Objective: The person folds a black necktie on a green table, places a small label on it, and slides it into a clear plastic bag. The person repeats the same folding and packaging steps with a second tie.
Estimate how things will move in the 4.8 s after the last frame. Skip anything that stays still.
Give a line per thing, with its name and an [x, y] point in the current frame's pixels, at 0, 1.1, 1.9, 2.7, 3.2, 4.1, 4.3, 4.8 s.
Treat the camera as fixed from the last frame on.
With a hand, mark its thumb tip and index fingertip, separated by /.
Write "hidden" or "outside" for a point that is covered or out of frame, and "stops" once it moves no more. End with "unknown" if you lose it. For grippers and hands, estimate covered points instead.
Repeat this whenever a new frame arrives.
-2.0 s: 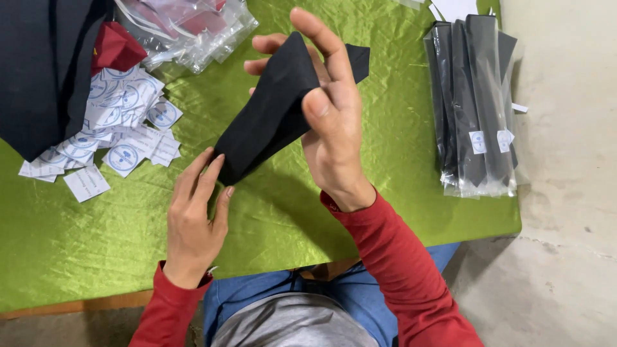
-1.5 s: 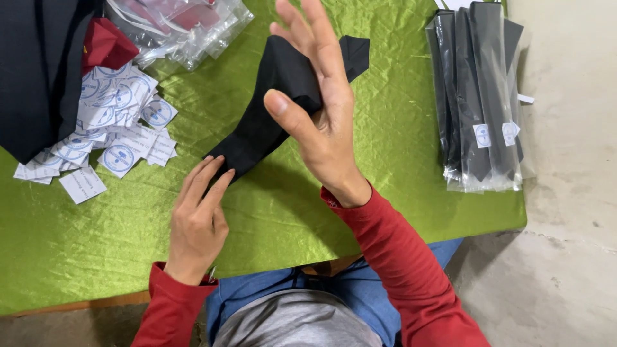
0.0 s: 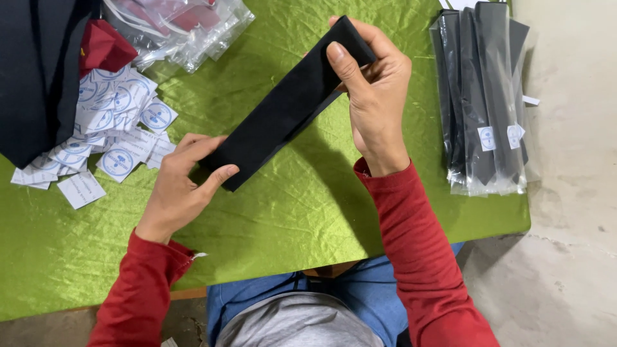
black necktie: [284, 108] [292, 111] [290, 116] [293, 118] [302, 111] [299, 112] [295, 112] [291, 117]
left hand: [237, 168]/[233, 145] [236, 165]/[230, 127] [227, 171]/[221, 126] [214, 169]/[226, 135] [255, 187]/[262, 161] [271, 206]/[270, 159] [262, 212]/[260, 166] [248, 182]/[236, 176]
right hand: [328, 49]/[335, 23] [337, 51]/[353, 31] [349, 72]/[349, 56] [345, 69]/[355, 64] [341, 62]/[348, 56] [303, 109]/[320, 70] [309, 103]/[323, 67] [314, 95]/[321, 70]

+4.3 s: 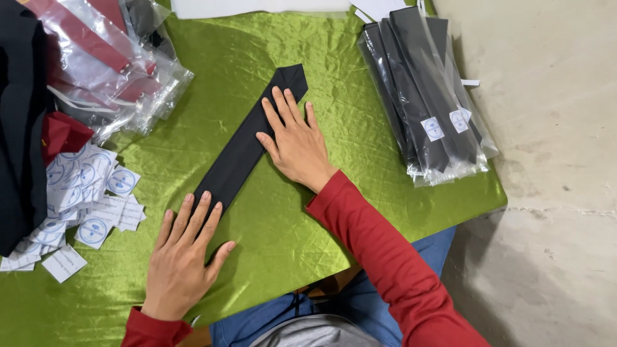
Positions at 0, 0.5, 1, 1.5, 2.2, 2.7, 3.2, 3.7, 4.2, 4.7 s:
black necktie: [243, 147] [243, 151] [240, 156] [238, 157] [279, 180] [297, 175] stops
left hand: [232, 245]/[220, 203] [214, 220]/[203, 216] [213, 207]/[186, 199] [203, 225]/[193, 220] [242, 202]/[233, 179] [271, 165]/[268, 145] [281, 151]/[278, 130] [323, 187]/[321, 162] [324, 204]/[316, 168] [325, 203]/[322, 166]
right hand: [258, 134]/[264, 99] [262, 126]/[265, 102] [279, 110]/[259, 88] [283, 105]/[278, 96] [317, 123]/[312, 116] [314, 123]/[311, 117] [312, 123]/[311, 112] [321, 119]/[317, 113] [289, 147]/[276, 119] [288, 112]/[279, 86]

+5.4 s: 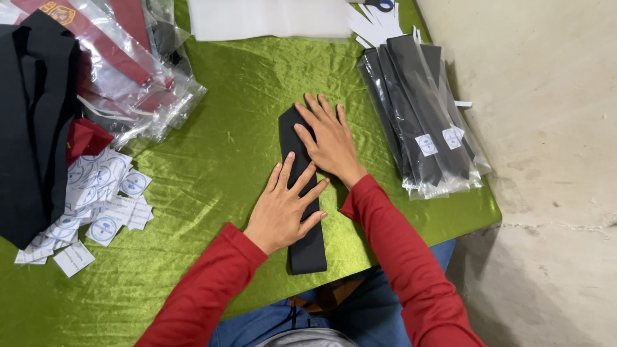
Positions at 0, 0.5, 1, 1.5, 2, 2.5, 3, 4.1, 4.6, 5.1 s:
left hand: [327, 213]/[326, 182] [329, 212]/[325, 177] [329, 294]/[317, 257] [328, 301]/[317, 254] [325, 300]/[317, 255] [327, 301]/[320, 256] [60, 268]/[13, 273] [57, 263]/[37, 255] [60, 263]/[41, 247] [82, 262]/[58, 260]
right hand: [296, 127]/[295, 104] [324, 134]/[311, 126] [303, 280]/[286, 250] [277, 221]/[268, 182] [277, 133]/[277, 103] [333, 96]/[328, 88] [352, 89]/[343, 89] stops

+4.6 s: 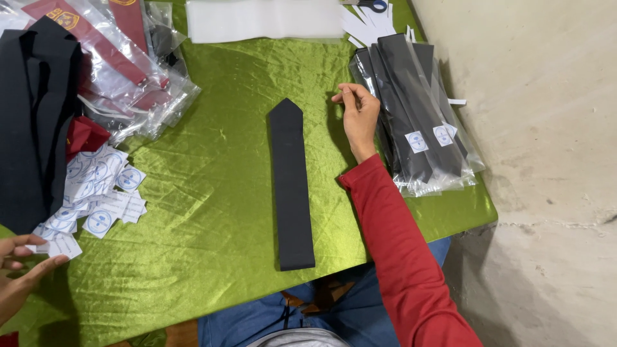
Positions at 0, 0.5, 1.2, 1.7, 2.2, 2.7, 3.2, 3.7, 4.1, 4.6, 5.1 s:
small white label with blue logo: [39, 247] [44, 253] [150, 208] [295, 141] [291, 140] [289, 136] [290, 137] stops
left hand: [62, 258]/[45, 243] [80, 256]/[57, 254] [136, 206]/[135, 202] [283, 136]/[289, 134] [282, 129]/[288, 137] [261, 121]/[269, 129] [257, 120]/[265, 127] [216, 111]/[224, 112] [214, 109]/[222, 110] [229, 109]/[237, 113] [249, 114]/[258, 120]
right hand: [345, 88]/[336, 87] [342, 88]/[333, 88] [340, 90]/[332, 88] [295, 131]/[293, 132] [292, 133]/[293, 139] [293, 129]/[299, 135] [306, 116]/[312, 128] [319, 102]/[319, 105] [320, 53]/[318, 41] [286, 117]/[282, 109] [283, 131]/[282, 131]

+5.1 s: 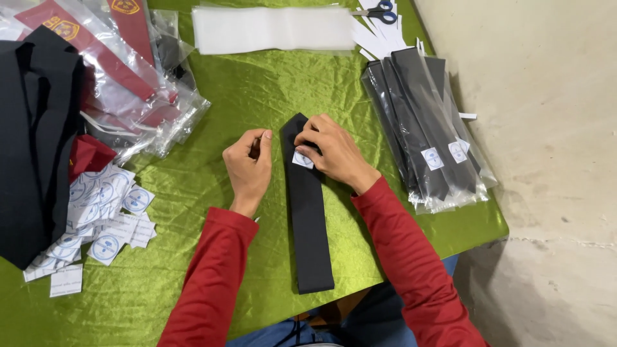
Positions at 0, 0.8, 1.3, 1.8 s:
small white label with blue logo: [304, 158] [298, 141] [302, 148] [302, 151]
left hand: [265, 131]/[273, 137] [292, 148]/[295, 133] [291, 149]/[293, 128] [296, 151]/[294, 132]
right hand: [298, 148]/[298, 147] [308, 139]/[306, 134] [310, 141]/[310, 144] [307, 144]/[313, 150]

